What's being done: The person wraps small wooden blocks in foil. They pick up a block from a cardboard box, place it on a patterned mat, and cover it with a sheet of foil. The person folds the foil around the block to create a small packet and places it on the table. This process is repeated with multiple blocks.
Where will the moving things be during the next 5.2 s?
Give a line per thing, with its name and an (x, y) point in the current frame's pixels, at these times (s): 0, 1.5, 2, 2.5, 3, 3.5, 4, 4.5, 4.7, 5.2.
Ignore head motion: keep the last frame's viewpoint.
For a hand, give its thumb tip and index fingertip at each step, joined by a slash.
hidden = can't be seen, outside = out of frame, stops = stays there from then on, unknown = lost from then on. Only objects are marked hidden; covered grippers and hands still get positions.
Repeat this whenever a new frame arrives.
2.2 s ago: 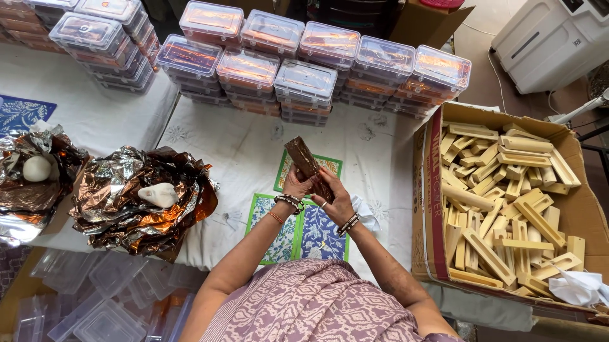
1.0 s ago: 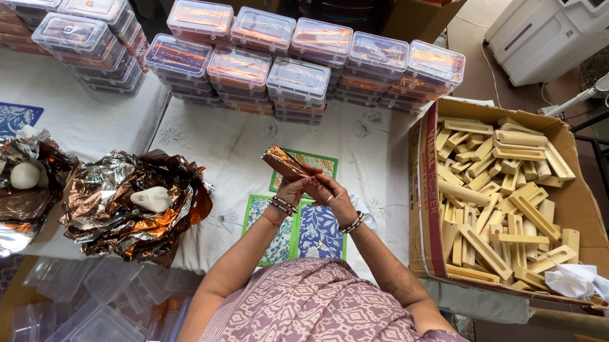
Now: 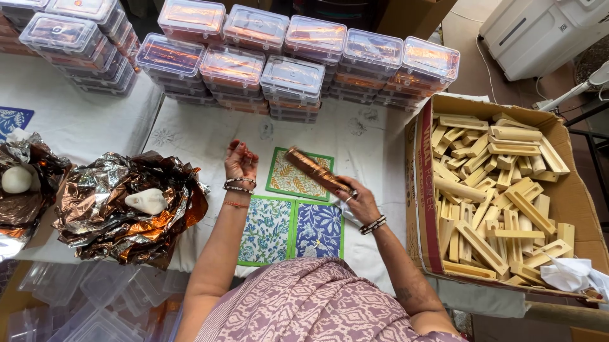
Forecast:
copper foil-wrapped packet: (317, 172) (393, 158) stops
slotted wooden block: hidden hidden hidden hidden hidden hidden (458, 158) (403, 153) (335, 186) (295, 195)
slotted wooden block: hidden hidden hidden hidden hidden hidden (465, 150) (405, 149) (336, 183) (306, 187)
left hand: (242, 144)/(237, 140) (287, 225)/(284, 202) (288, 224)/(284, 201) (288, 223)/(285, 200) (290, 222)/(287, 199) (291, 221)/(287, 199) (291, 222)/(287, 199) (290, 222)/(287, 200) (290, 222)/(284, 199) (286, 221)/(276, 192)
right hand: (337, 194)/(337, 177) (402, 173)/(386, 173) (388, 178)/(387, 180) (463, 137)/(459, 136) (456, 134)/(458, 138) (448, 134)/(461, 140) (467, 155)/(468, 157) (417, 167)/(416, 156) (353, 192)/(349, 182) (337, 210)/(341, 191)

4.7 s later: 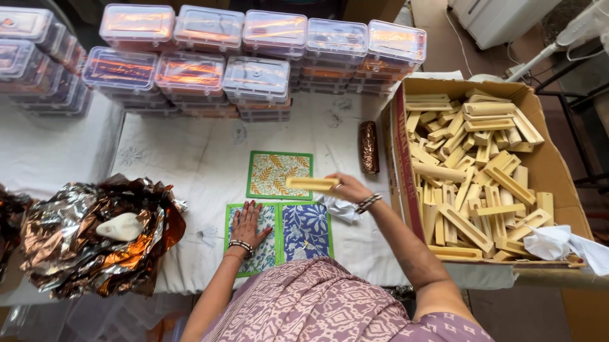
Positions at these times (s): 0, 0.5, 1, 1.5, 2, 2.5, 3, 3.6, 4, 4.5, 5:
slotted wooden block: (312, 184) (273, 199) (275, 195) (291, 200) (278, 173) (272, 181) (283, 192) (273, 223) stops
slotted wooden block: (313, 181) (283, 188) (283, 188) (283, 188) (283, 188) (283, 188) (283, 188) (283, 188) (284, 180) (295, 196) (290, 185)
small white wiping cloth: (341, 207) (322, 199) (334, 203) (310, 172) (288, 172) (312, 148) (321, 154) (336, 212) (340, 210) (298, 190) (294, 184)
left hand: (270, 227)/(261, 204) (267, 227)/(252, 198) (269, 206)/(263, 199) (285, 205)/(285, 215) (276, 191)/(269, 177) (262, 189)/(277, 192) (271, 198)/(283, 203) (276, 196)/(273, 182) (275, 189)/(270, 184) (290, 200)/(289, 207) (290, 204)/(286, 199)
right hand: (330, 189)/(326, 179) (317, 208)/(319, 188) (331, 212)/(328, 202) (307, 168)/(305, 166) (281, 165)/(274, 169) (317, 154)/(305, 150) (325, 144)/(318, 150) (323, 217)/(331, 201) (334, 214)/(333, 205) (295, 185)/(292, 186) (286, 175)/(288, 173)

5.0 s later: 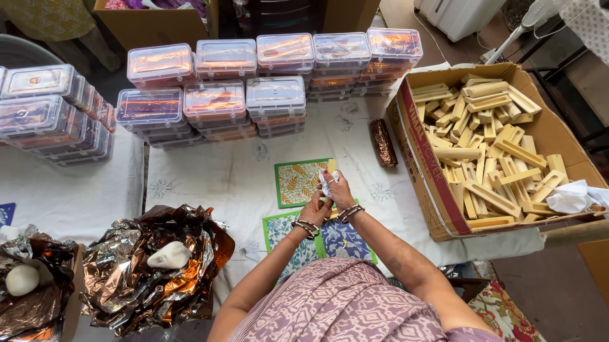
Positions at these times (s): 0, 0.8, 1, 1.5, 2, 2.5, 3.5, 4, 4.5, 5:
slotted wooden block: (334, 213) (334, 213) (334, 213) (332, 211) (340, 198) (334, 184) (309, 186) stops
slotted wooden block: (329, 181) (304, 178) (289, 175) (289, 177) (289, 177) (289, 177) (289, 177) (291, 174) (326, 191) (332, 176)
small white wiping cloth: (329, 181) (340, 184) (365, 186) (376, 198) (342, 193) (334, 184) (368, 188) (366, 193) (335, 174) (336, 173)
left hand: (332, 199)/(325, 196) (286, 175)/(284, 172) (280, 175)/(276, 174) (325, 222)/(322, 212) (332, 207)/(329, 213) (331, 197)/(326, 190) (296, 187)/(295, 180) (289, 183)/(282, 178) (319, 188)/(324, 197) (327, 188)/(325, 185)
right hand: (326, 170)/(325, 170) (332, 188)/(339, 182) (354, 186)/(365, 181) (371, 202)/(372, 191) (328, 200)/(328, 200) (336, 173)/(329, 174) (353, 192)/(370, 171) (365, 199)/(363, 192) (334, 176)/(335, 171) (325, 174)/(329, 170)

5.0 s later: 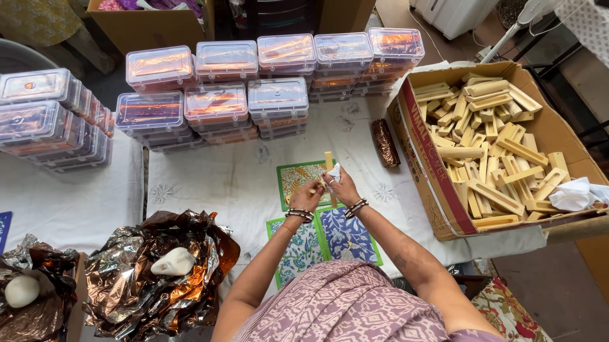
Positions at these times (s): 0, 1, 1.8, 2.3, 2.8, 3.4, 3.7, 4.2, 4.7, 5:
slotted wooden block: (308, 190) (308, 190) (331, 187) (326, 180) (311, 183) (295, 185) stops
slotted wooden block: (330, 177) (277, 166) (275, 166) (275, 166) (275, 166) (274, 165) (324, 172) (336, 186) (336, 178) (312, 201)
small white wiping cloth: (334, 174) (362, 198) (353, 164) (330, 185) (347, 190) (373, 199) (342, 190) (368, 171) (340, 187) (327, 204)
left hand: (325, 189)/(323, 185) (300, 187)/(284, 171) (323, 193)/(321, 204) (317, 177)/(311, 172) (294, 175)/(295, 174) (270, 182)/(265, 171) (309, 184)/(308, 174) (318, 201)/(323, 196) (325, 204)/(315, 188) (314, 205)/(311, 196)
right hand: (323, 175)/(326, 171) (356, 200)/(360, 187) (346, 166)/(352, 168) (323, 188)/(330, 181) (343, 197)/(346, 187) (371, 205)/(369, 192) (346, 180)/(340, 183) (372, 155)/(369, 158) (330, 188)/(335, 183) (325, 216)/(323, 203)

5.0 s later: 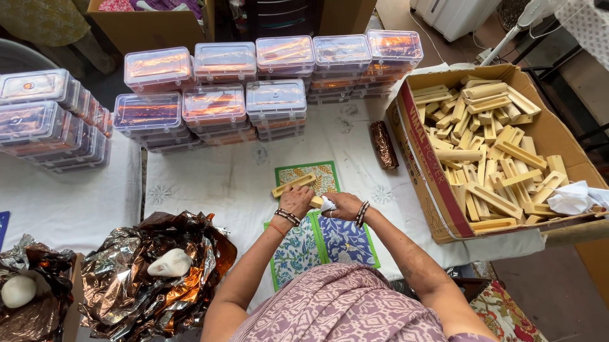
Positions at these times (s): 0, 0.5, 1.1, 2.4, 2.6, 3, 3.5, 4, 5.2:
slotted wooden block: (293, 184) (293, 184) (316, 177) (330, 180) (325, 196) (299, 202) (313, 182) (317, 179) (309, 213)
slotted wooden block: (312, 200) (292, 179) (306, 177) (320, 182) (316, 198) (288, 202) (305, 183) (304, 181) (310, 208)
small white wiping cloth: (327, 203) (366, 197) (344, 187) (337, 175) (333, 179) (366, 188) (372, 201) stops
left hand: (314, 204)/(311, 196) (289, 189)/(282, 184) (313, 190)/(309, 190) (325, 185)/(320, 177) (329, 191)/(320, 179) (300, 193)/(299, 194) (298, 167)/(307, 166) (292, 167)/(305, 161) (305, 211)/(303, 201)
right hand: (325, 215)/(323, 203) (362, 202)/(369, 180) (347, 188)/(344, 179) (324, 176)/(324, 178) (328, 177)/(318, 183) (359, 193)/(370, 177) (316, 190)/(318, 176) (320, 187)/(320, 172) (326, 214)/(316, 203)

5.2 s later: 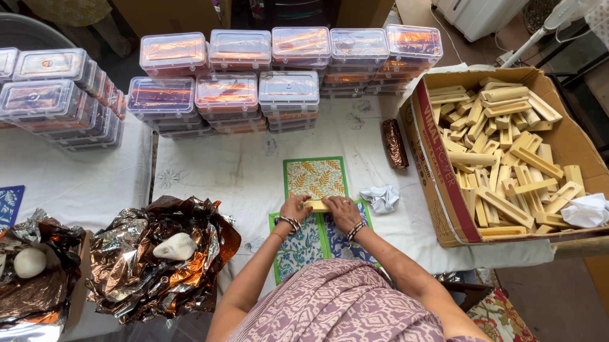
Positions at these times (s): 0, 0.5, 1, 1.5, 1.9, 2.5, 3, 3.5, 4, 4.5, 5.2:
slotted wooden block: (317, 207) (321, 218) (322, 213) (336, 215) (338, 214) (329, 224) (327, 223) (322, 221) (321, 220) (326, 221) (326, 221)
slotted wooden block: (317, 202) (321, 212) (322, 207) (335, 210) (339, 209) (329, 219) (326, 219) (321, 218) (320, 217) (325, 217) (325, 217)
small white wiping cloth: (381, 199) (381, 199) (381, 199) (389, 197) stops
copper and silver foil sheet: hidden hidden hidden hidden hidden hidden (150, 266) (135, 254) (151, 203) (308, 180) (303, 190)
left hand: (312, 205)/(310, 195) (317, 222)/(312, 210) (315, 216)/(315, 202) (317, 220)/(317, 206) (319, 220)/(316, 207) (305, 242)/(297, 227) (175, 258)/(166, 255) (155, 262)/(145, 264) (148, 233)/(137, 233) (284, 197)/(280, 188) (294, 191)/(283, 171)
right hand: (333, 209)/(323, 198) (332, 223)/(328, 204) (335, 217)/(328, 201) (380, 199)/(373, 189) (353, 212)/(354, 190) (345, 218)/(334, 208) (345, 218)/(334, 207) (344, 219)/(332, 207) (341, 219)/(330, 206) (321, 182)/(317, 173) (323, 202)/(326, 196)

